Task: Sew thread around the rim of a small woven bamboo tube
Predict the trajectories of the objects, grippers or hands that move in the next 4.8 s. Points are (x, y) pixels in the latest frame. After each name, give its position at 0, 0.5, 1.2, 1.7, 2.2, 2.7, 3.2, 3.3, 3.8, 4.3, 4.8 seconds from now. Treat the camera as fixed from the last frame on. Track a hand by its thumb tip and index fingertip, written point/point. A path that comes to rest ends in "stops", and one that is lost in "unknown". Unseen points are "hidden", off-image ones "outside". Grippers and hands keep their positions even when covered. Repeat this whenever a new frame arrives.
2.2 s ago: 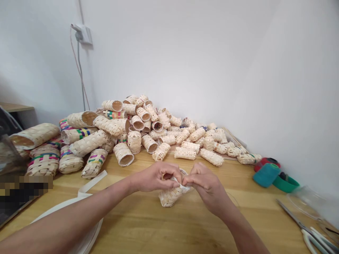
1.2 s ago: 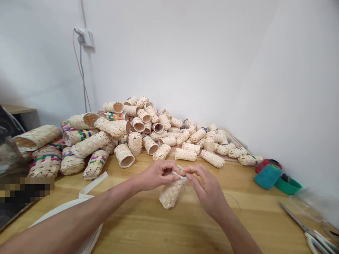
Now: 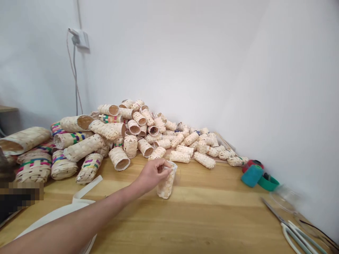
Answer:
needle with thin thread: (188, 196) (187, 200) (183, 181) (182, 191) (186, 196) (175, 200) (184, 195) (186, 194) (194, 189) (188, 172) (181, 176)
left hand: (172, 170)/(171, 173) (173, 173)/(175, 168) (174, 173)/(179, 174) (173, 171)/(178, 165) (173, 172)/(179, 171) (171, 169)/(176, 167) (170, 167)/(175, 166) (171, 168)/(176, 167) (169, 165)/(166, 167) (175, 175)/(174, 179) (174, 175)/(174, 178)

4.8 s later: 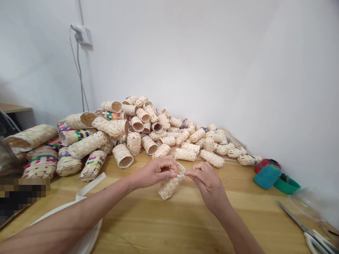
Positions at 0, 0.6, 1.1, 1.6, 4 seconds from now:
small woven bamboo tube with white rim: (171, 185) (171, 189) (171, 191) (172, 193) (177, 188)
needle with thin thread: (185, 176) (183, 179) (183, 181) (183, 184) (194, 202)
left hand: (179, 175)/(179, 178) (180, 180)/(179, 184) (180, 182)/(179, 186) (184, 185)/(179, 190) (183, 184)/(181, 186)
right hand: (192, 174)/(184, 175) (191, 177)/(183, 178) (190, 178)/(183, 181) (187, 181)/(180, 189) (211, 223)/(210, 211)

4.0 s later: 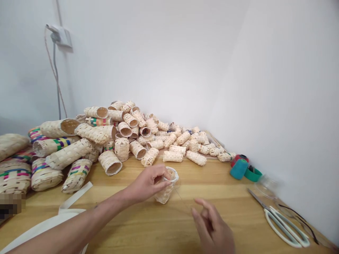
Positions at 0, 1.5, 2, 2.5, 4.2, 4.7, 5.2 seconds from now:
small woven bamboo tube with white rim: (166, 187) (156, 168) (148, 161) (166, 182) (165, 169) (166, 170) (165, 181)
needle with thin thread: (181, 198) hidden hidden (185, 200) hidden (176, 185) (170, 186)
left hand: (171, 182)/(170, 185) (154, 157)/(158, 154) (147, 151)/(152, 148) (166, 168)/(172, 165) (168, 175)/(167, 177) stops

